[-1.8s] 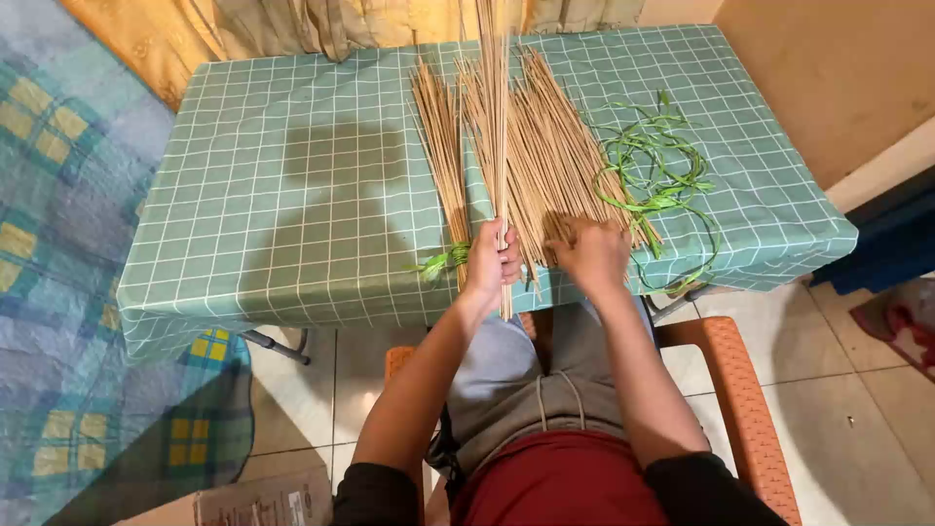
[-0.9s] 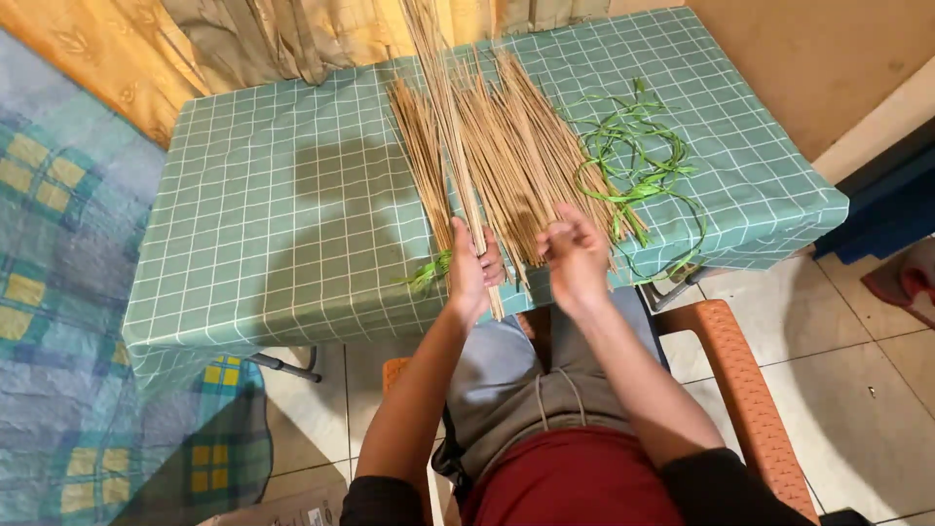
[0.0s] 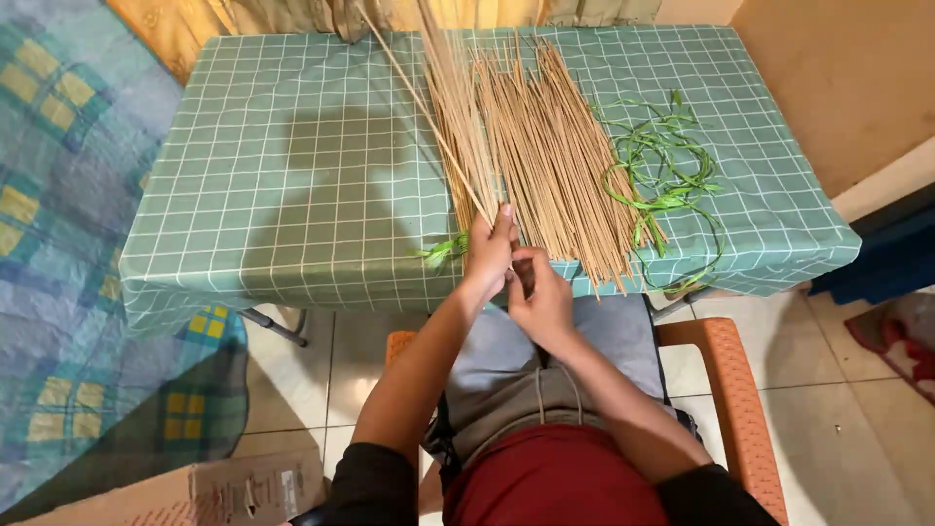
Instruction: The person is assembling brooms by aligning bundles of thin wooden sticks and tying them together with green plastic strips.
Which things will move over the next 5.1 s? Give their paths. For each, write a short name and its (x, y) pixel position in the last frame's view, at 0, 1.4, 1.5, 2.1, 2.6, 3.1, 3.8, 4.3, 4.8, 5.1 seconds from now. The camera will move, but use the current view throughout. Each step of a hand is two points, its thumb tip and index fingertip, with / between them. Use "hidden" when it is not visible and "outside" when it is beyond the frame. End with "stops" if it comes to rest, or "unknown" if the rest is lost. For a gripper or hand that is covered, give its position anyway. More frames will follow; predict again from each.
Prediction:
left hand: (503, 206)/(507, 217) (475, 193)/(502, 217) (476, 193)/(503, 216) (484, 198)/(510, 221) (481, 197)/(505, 223) (478, 198)/(507, 221) (495, 189)/(503, 216) (499, 191)/(504, 216) (454, 194)/(499, 217) (451, 192)/(495, 219)
right hand: (512, 274)/(517, 259) (504, 300)/(517, 289) (502, 298)/(515, 287) (557, 256)/(562, 248) (595, 234)/(597, 210) (632, 220)/(645, 210) (514, 285)/(515, 248) (516, 296)/(509, 239) (520, 293)/(514, 251) (513, 297)/(509, 250)

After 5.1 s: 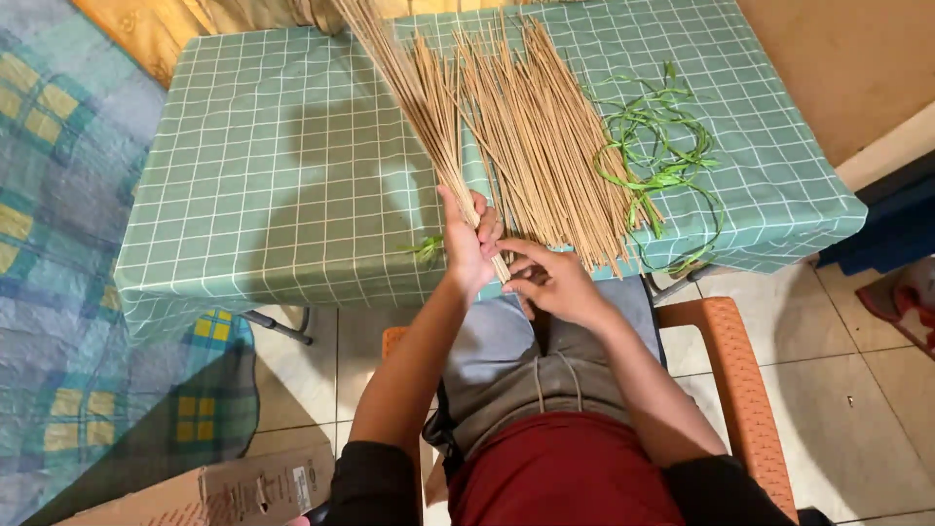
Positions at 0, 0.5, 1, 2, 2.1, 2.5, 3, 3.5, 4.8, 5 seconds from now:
bundle of thin wooden sticks: (434, 143) (430, 137) (434, 142) (444, 136) (443, 136) (411, 130) (402, 135) (418, 143) (450, 139) (454, 138)
left hand: (434, 186)/(481, 211) (430, 188)/(478, 210) (433, 186)/(478, 211) (478, 177)/(492, 207) (481, 181)/(490, 211) (465, 180)/(484, 214) (437, 177)/(464, 206) (431, 182)/(464, 207) (453, 180)/(485, 206) (458, 180)/(495, 203)
right hand: (504, 289)/(497, 242) (552, 213)/(554, 199) (587, 195)/(589, 165) (507, 271)/(495, 242) (502, 272)/(491, 249) (497, 270)/(493, 245) (502, 279)/(495, 251) (531, 230)/(533, 226) (596, 219)/(594, 186) (545, 234)/(531, 207)

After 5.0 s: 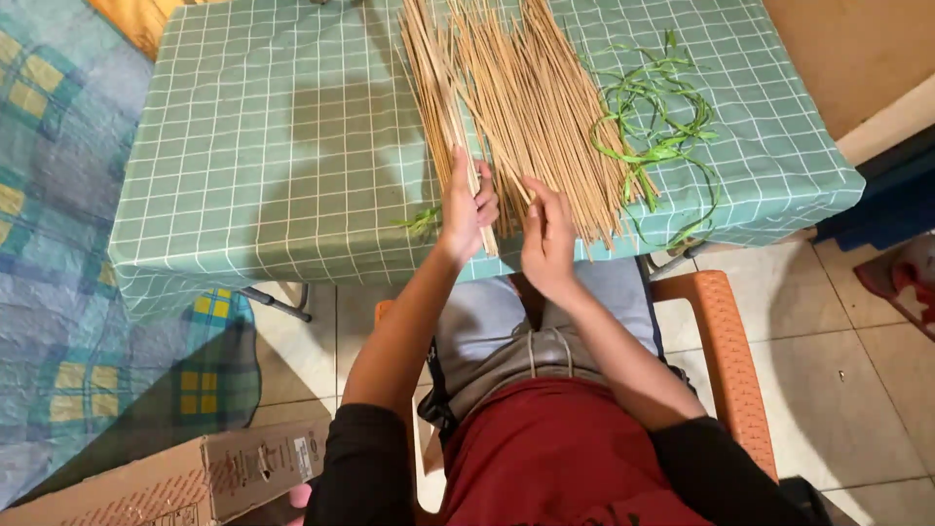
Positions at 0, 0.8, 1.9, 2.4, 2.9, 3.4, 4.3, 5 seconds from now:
thin wooden stick: hidden hidden hidden hidden hidden (472, 110) (366, 128) (385, 142)
left hand: (451, 150)/(489, 173) (494, 162)/(490, 179) (484, 162)/(479, 175) (486, 163)/(482, 178) (487, 166)/(482, 184) (474, 149)/(496, 162) stops
right hand: (538, 204)/(524, 176) (507, 222)/(501, 192) (561, 200)/(576, 184) (573, 193)/(574, 191) (597, 175)/(594, 172) (517, 231)/(514, 204) (514, 225)/(508, 191) (513, 216)/(511, 190)

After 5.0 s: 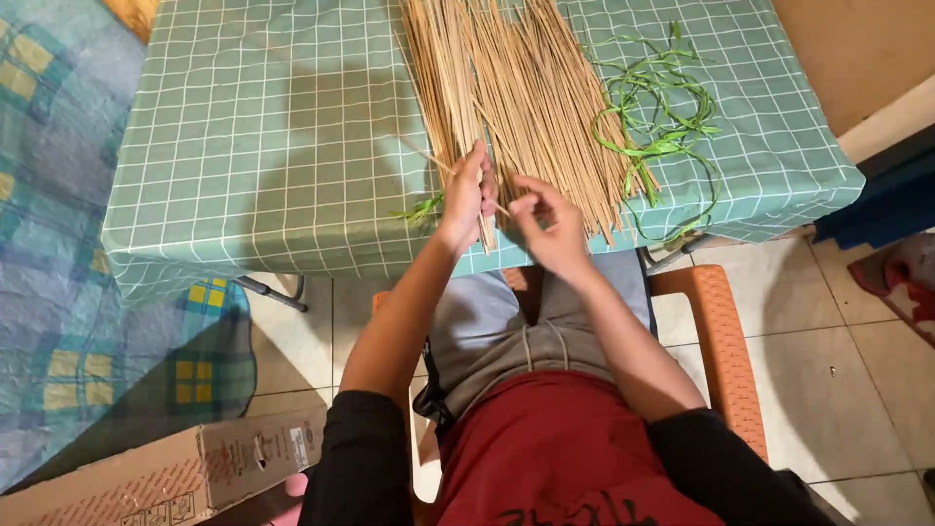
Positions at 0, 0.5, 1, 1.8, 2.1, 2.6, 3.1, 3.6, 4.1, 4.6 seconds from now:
bundle of thin wooden sticks: (459, 105) (448, 102) (468, 104) (476, 107) (475, 108) (481, 103) (486, 108) (489, 111) (480, 108) (475, 108)
thin wooden stick: hidden hidden hidden (539, 114) (533, 115) (530, 111) (530, 115) (497, 120) (457, 117) hidden
left hand: (477, 143)/(488, 166) (461, 136)/(482, 166) (471, 140)/(498, 165) (486, 137)/(504, 161) (489, 139)/(506, 165) (496, 140)/(510, 165) (501, 142)/(515, 167) (509, 148)/(510, 169) (497, 141)/(506, 172) (492, 141)/(503, 165)
right hand: (516, 206)/(515, 179) (572, 187)/(581, 189) (589, 171)/(585, 174) (571, 183)/(569, 187) (561, 186)/(559, 189) (557, 189)/(554, 192) (561, 188)/(558, 192) (526, 202)/(523, 205) (520, 200)/(512, 203) (561, 196)/(579, 185)

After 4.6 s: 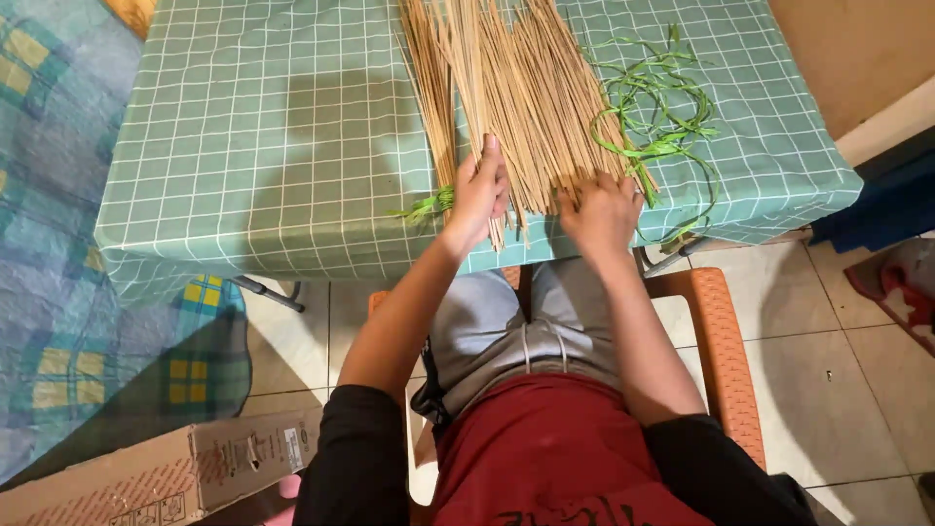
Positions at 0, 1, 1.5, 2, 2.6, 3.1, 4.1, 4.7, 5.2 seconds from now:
thin wooden stick: hidden (518, 133) (503, 143) (498, 142) (496, 143) (499, 145) hidden hidden hidden
left hand: (492, 138)/(502, 163) (508, 140)/(511, 157) (519, 149)/(509, 165) (521, 160)/(508, 163) (518, 155)/(513, 161) (514, 149)/(507, 157) (506, 139)/(492, 149) (493, 150)/(494, 152) (496, 154)/(492, 152)
right hand: (561, 195)/(578, 184) (535, 188)/(530, 187) (518, 197)/(517, 195) (513, 204)/(514, 199) (573, 197)/(577, 191) (577, 188)/(575, 181) (536, 197)/(545, 162) (555, 187)/(571, 180) (581, 182)/(579, 179)

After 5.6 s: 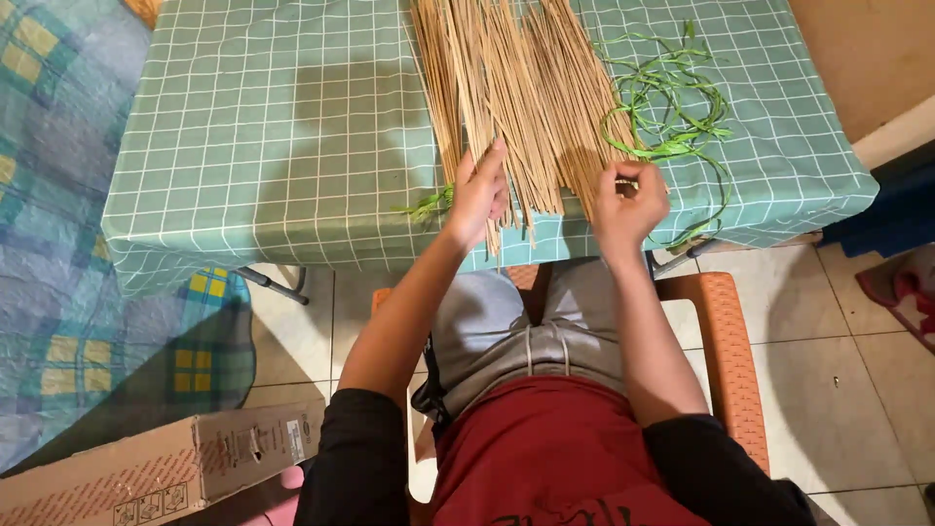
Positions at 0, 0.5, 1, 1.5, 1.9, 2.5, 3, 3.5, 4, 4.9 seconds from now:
bundle of thin wooden sticks: (473, 110) (470, 106) (465, 103) (463, 106) (469, 107) (463, 113) (454, 111) (442, 99) (455, 99) (428, 92)
left hand: (500, 145)/(505, 157) (513, 151)/(488, 156) (491, 139)/(494, 151) (491, 139)/(496, 167) (509, 142)/(507, 159) (514, 166)/(502, 164) (506, 159)/(500, 163) (466, 128)/(480, 162) (483, 139)/(503, 161) (426, 128)/(467, 149)
right hand: (616, 166)/(618, 170) (512, 220)/(514, 197) (564, 197)/(579, 180) (612, 180)/(614, 153) (564, 189)/(576, 159) (508, 225)/(511, 200) (500, 226)/(502, 203) (511, 265)/(508, 230) (513, 271)/(512, 226) (531, 181)/(532, 161)

